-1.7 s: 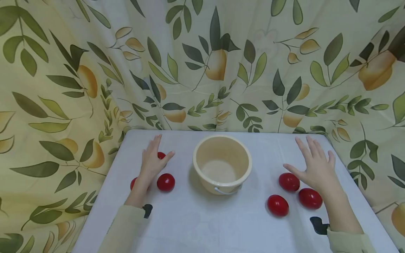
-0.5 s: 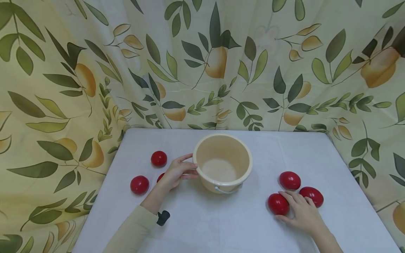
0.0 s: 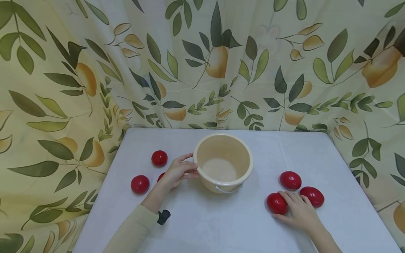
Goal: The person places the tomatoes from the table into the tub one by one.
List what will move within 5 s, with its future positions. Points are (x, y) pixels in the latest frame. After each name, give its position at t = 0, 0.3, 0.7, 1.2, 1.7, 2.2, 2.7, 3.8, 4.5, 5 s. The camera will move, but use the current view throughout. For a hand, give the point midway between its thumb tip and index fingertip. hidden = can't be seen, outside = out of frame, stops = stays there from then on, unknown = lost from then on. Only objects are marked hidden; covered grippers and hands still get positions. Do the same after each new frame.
red tomato: (277, 203) (277, 201) (277, 177) (253, 151) (220, 150) (209, 157) (209, 162) (214, 163) stops
right hand: (283, 205) (283, 202) (285, 179) (259, 153) (225, 151) (215, 158) (216, 161) (219, 155) (263, 142) (306, 173)

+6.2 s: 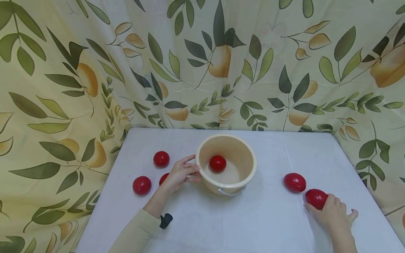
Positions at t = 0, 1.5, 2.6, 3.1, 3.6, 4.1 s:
red tomato: (317, 199) (233, 149) (210, 168) (212, 173) (213, 174) (233, 172)
right hand: (324, 203) (240, 150) (216, 169) (218, 173) (217, 170) (238, 146)

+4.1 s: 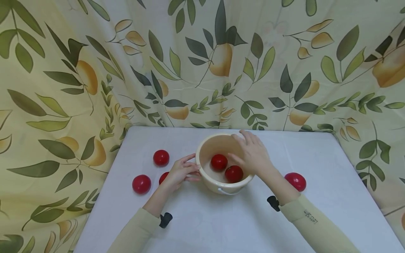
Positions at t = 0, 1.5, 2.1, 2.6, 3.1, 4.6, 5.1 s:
red tomato: (296, 182) (294, 182) (293, 178) (283, 156) (252, 143) (211, 170) (212, 173)
right hand: (238, 146) (301, 183) (300, 180) (291, 158) (259, 143) (217, 172) (218, 173)

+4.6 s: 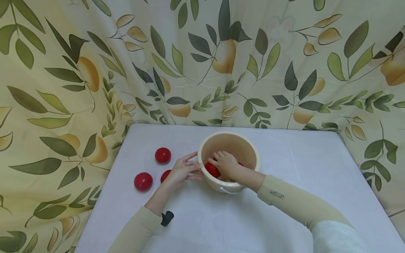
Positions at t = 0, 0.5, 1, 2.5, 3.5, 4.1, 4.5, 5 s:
red tomato: (143, 181) (143, 181) (143, 181) (143, 181) (143, 181) (143, 181) (144, 182) (151, 169)
left hand: (207, 158) (207, 158) (207, 158) (208, 158) (159, 169) (152, 181) (151, 183) (159, 169)
right hand: (220, 170) (221, 172) (240, 136) (264, 159) stops

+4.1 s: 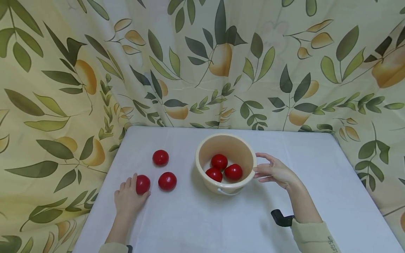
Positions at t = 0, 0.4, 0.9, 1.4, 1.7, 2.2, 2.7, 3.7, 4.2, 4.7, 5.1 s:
red tomato: (142, 184) (142, 184) (148, 170) (182, 143) (204, 141) (223, 153) (232, 158) (233, 162) stops
left hand: (150, 183) (148, 185) (156, 171) (189, 144) (211, 141) (231, 154) (239, 158) (240, 159) (216, 152) (179, 172) (175, 181)

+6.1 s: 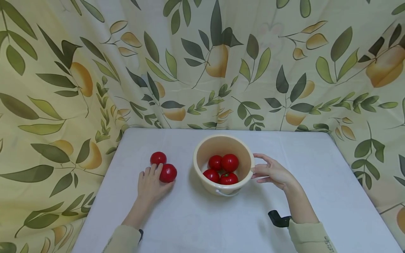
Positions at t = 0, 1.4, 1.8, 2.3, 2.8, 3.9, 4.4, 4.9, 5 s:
red tomato: (168, 173) (220, 160) (222, 172) (221, 176) (221, 176) (216, 177) stops
left hand: (175, 174) (229, 161) (230, 172) (226, 174) (231, 175) (169, 150) (166, 159) stops

